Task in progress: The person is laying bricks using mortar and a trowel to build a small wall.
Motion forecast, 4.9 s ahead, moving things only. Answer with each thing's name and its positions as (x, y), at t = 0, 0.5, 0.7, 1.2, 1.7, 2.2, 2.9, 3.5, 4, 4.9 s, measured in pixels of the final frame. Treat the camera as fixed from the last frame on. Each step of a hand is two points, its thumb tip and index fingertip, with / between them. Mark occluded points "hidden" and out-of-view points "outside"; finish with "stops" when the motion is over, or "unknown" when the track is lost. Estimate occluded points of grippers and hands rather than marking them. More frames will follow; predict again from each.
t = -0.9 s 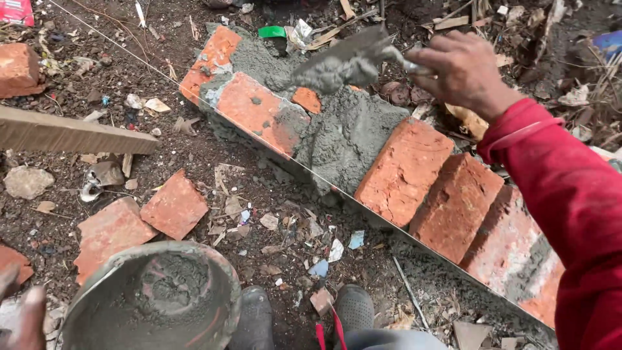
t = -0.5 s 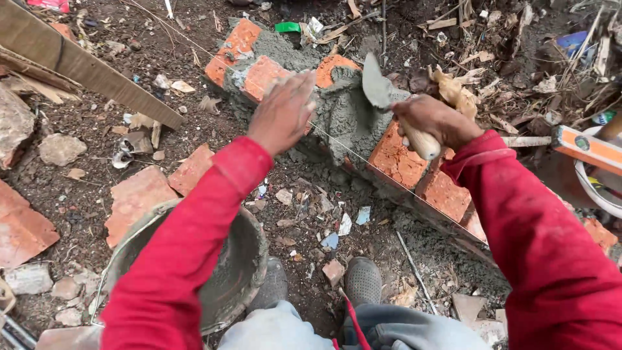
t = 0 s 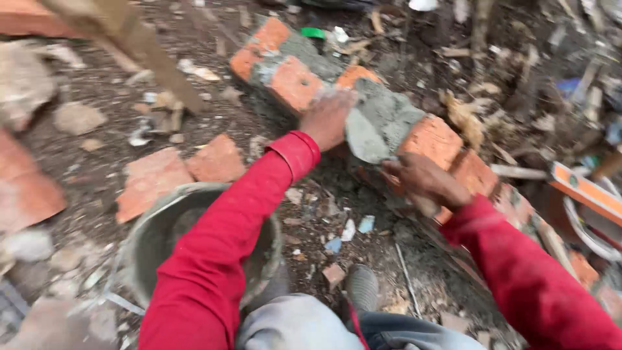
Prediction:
steel trowel with wooden handle: (368, 142) (352, 233) (330, 255) (355, 269) (349, 264) (359, 281) (444, 145) (435, 152) (444, 152) (556, 221)
red clay brick: (21, 185) outside outside (88, 207) (470, 137) (421, 140) (416, 148) (411, 145) (420, 143) (450, 154)
left hand: (345, 123)/(354, 95) (56, 177)/outside (101, 169)/(54, 148) (166, 269)/(111, 205) (449, 160)/(462, 88) (420, 156)/(424, 104) (388, 154)/(386, 135) (386, 150)/(387, 132) (397, 150)/(400, 128) (449, 170)/(481, 146)
right hand: (386, 164)/(399, 175) (376, 259)/(378, 251) (357, 290)/(366, 279) (365, 311)/(369, 297) (369, 298)/(370, 288) (393, 329)/(389, 312) (447, 194)/(438, 186) (447, 188)/(442, 182) (447, 195)/(441, 190) (534, 276)/(526, 262)

